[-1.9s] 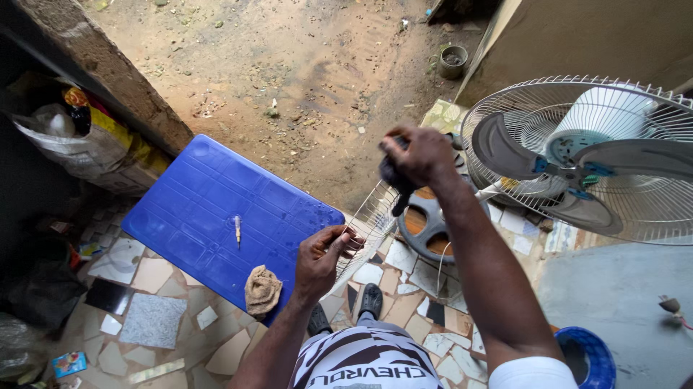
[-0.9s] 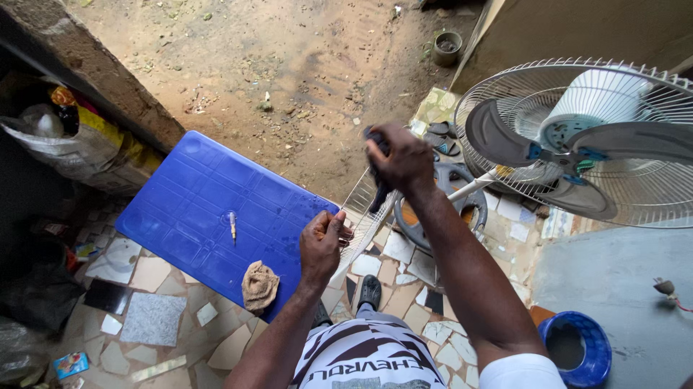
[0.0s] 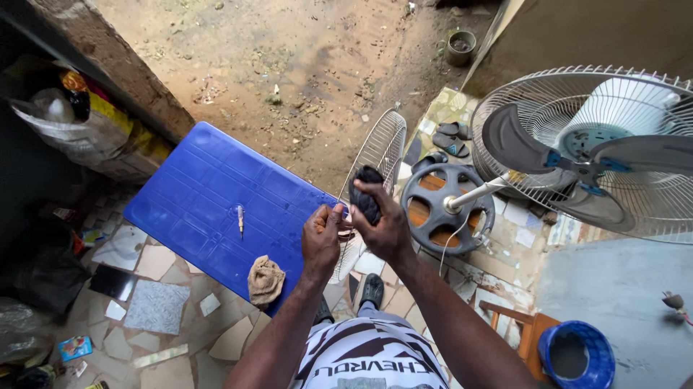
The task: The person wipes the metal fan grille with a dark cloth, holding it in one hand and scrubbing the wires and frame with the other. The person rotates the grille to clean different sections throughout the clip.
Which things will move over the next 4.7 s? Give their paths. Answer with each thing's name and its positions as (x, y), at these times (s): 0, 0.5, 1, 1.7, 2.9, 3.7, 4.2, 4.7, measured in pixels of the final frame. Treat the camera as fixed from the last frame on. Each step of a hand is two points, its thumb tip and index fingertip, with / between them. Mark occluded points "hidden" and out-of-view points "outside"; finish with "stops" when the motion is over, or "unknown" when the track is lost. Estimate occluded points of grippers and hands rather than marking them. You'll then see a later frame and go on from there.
white wire fan grille: (369, 192) (362, 189) (360, 188) (364, 182) (372, 198) (368, 195) (357, 185) (357, 190)
dark cloth: (366, 192) (380, 217) (373, 208) (376, 197) (368, 199) (388, 183) (383, 194) (385, 188)
left hand: (339, 204)/(341, 223) (325, 203)/(332, 218) (330, 202)/(338, 218) (317, 197)/(324, 212) (332, 212)/(337, 232) (340, 217)/(343, 234) (322, 215)/(328, 232) (321, 211)/(332, 226)
right hand: (353, 208)/(359, 184) (381, 203)/(381, 193) (383, 201)/(383, 186) (367, 207)/(376, 188) (370, 178)/(385, 170) (391, 169)/(398, 157) (387, 180)/(398, 166) (383, 176)/(389, 161)

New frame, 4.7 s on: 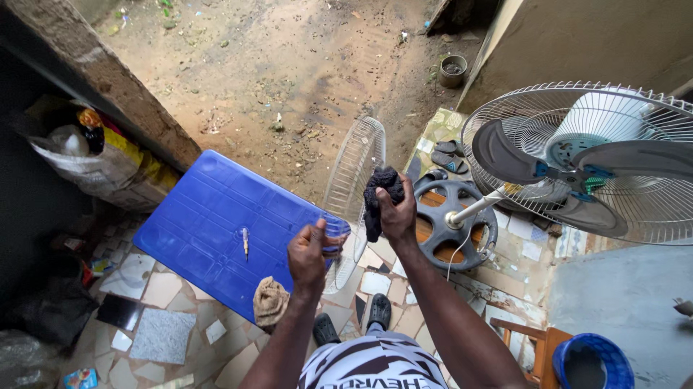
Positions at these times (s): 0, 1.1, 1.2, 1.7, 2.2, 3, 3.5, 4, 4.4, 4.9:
white wire fan grille: (353, 200) (354, 204) (352, 197) (385, 208) (383, 216) (376, 223) (364, 208) (361, 196) (362, 197) (364, 183)
dark cloth: (380, 198) (401, 198) (409, 194) (381, 204) (371, 203) (385, 173) (376, 185) (387, 217) (378, 194) (384, 195)
left hand: (319, 221)/(330, 236) (378, 246)/(366, 257) (381, 244)/(375, 229) (365, 225)/(373, 209) (358, 232)/(365, 225) (353, 227)/(359, 240) (335, 219)/(345, 231) (320, 210)/(330, 226) (322, 217)/(332, 232) (323, 219)/(335, 236)
right hand: (378, 186)/(382, 173) (379, 199)/(412, 161) (388, 199)/(419, 163) (366, 216)/(369, 194) (362, 210)/(372, 206) (373, 170)/(382, 161) (370, 180)/(379, 178) (383, 202)/(389, 200) (380, 192)/(383, 186) (382, 186)/(385, 179)

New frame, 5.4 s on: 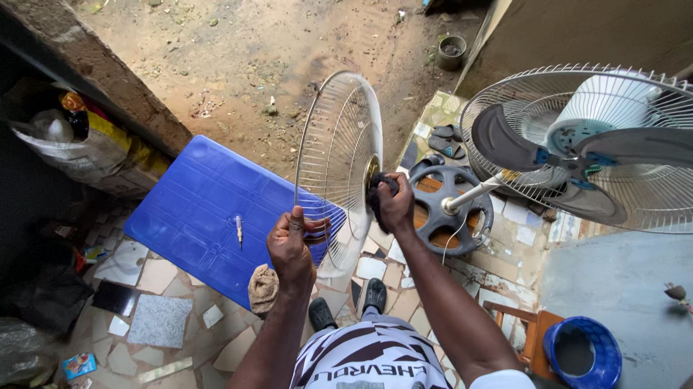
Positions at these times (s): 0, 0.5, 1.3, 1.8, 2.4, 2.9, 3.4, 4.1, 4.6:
white wire fan grille: (341, 175) (351, 184) (357, 194) (359, 191) (364, 203) (374, 205) (376, 218) (364, 203) (350, 200)
dark cloth: (380, 194) (375, 184) (369, 179) (352, 169) (348, 189) (404, 164) (384, 179) (349, 197) (353, 191)
left hand: (295, 210)/(309, 224) (305, 211)/(317, 227) (321, 218)/(328, 236) (324, 218)/(331, 235) (333, 225)/(337, 243) (347, 238)/(344, 258) (355, 238)/(353, 239) (345, 221)/(351, 239) (350, 222)/(352, 241)
right hand: (378, 183)/(385, 175) (370, 180)/(375, 168) (365, 180)/(367, 165) (342, 180)/(346, 168) (343, 192)/(349, 187) (389, 129)/(399, 124) (370, 163)/(374, 163) (349, 195)/(342, 176) (347, 192)/(346, 175)

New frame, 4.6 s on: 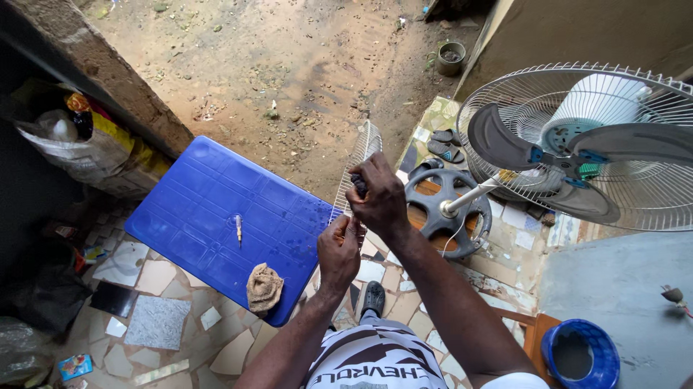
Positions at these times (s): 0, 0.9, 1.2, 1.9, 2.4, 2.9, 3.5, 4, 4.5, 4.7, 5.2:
white wire fan grille: (355, 194) (358, 202) (361, 199) (361, 187) (353, 173) (371, 176) (346, 174) (341, 175) (346, 171) (353, 171) (355, 191)
dark cloth: (358, 185) (379, 195) (376, 195) (366, 201) (368, 188) (355, 174) (368, 186) (369, 186) (381, 189) (374, 183) (360, 179)
left hand: (355, 216)/(356, 235) (340, 210)/(348, 229) (330, 210)/(345, 224) (329, 215)/(340, 231) (318, 209)/(332, 223) (328, 211)/(342, 226) (310, 206)/(325, 219) (304, 201)/(319, 215) (315, 202)/(327, 220) (320, 204)/(332, 221) (333, 209)/(339, 229)
right hand: (353, 186)/(352, 169) (379, 177)/(381, 166) (378, 193)/(383, 174) (370, 194)/(383, 175) (365, 186)/(367, 161) (346, 172)/(353, 141) (367, 182)/(376, 154) (369, 175)/(373, 159) (384, 181)/(384, 168) (371, 189)/(382, 170) (352, 180)/(363, 152)

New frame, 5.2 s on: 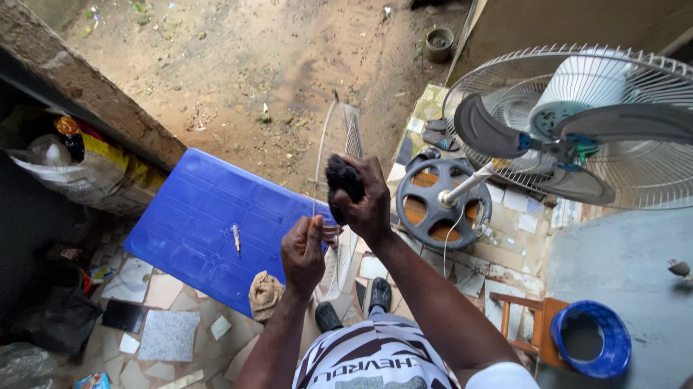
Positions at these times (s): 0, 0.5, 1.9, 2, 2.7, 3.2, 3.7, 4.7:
white wire fan grille: (340, 197) (346, 202) (341, 187) (346, 191) (347, 207) (355, 204) (342, 197) (341, 185)
dark cloth: (342, 185) (360, 179) (312, 203) (334, 193) (352, 182) (341, 193) (359, 208) (359, 177)
left hand: (319, 217)/(327, 236) (329, 234)/(326, 251) (312, 218)/(322, 225) (319, 216)/(323, 234) (323, 224)/(323, 246) (317, 220)/(322, 241) (307, 215)/(313, 235) (298, 225)/(305, 239)
right hand: (333, 187)/(344, 157) (363, 185)/(353, 152) (312, 219)/(307, 201) (328, 190)/(322, 172) (350, 169)/(363, 147) (340, 196)/(337, 178) (355, 213)/(356, 190) (357, 183)/(365, 157)

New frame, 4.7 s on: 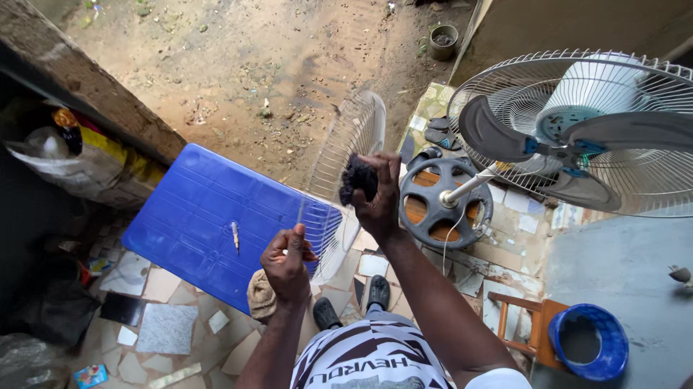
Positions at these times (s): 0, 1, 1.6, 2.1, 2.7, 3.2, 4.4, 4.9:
white wire fan grille: (341, 188) (345, 176) (331, 182) (335, 181) (343, 176) (359, 192) (354, 202) (356, 204)
dark cloth: (358, 179) (351, 214) (360, 217) (347, 227) (378, 179) (358, 169) (367, 223) (346, 218)
left hand: (298, 228)/(305, 242) (295, 222)/(302, 240) (295, 216)/(303, 232) (297, 215)/(305, 231) (305, 230)/(305, 250) (321, 242)/(318, 260) (307, 226)/(324, 240) (315, 223)/(322, 243)
right hand: (356, 186)/(364, 160) (343, 227)/(352, 204) (357, 220)/(360, 195) (349, 231)/(344, 206) (380, 172)/(379, 161) (364, 180)/(358, 164) (367, 223)/(367, 204) (339, 223)/(344, 199)

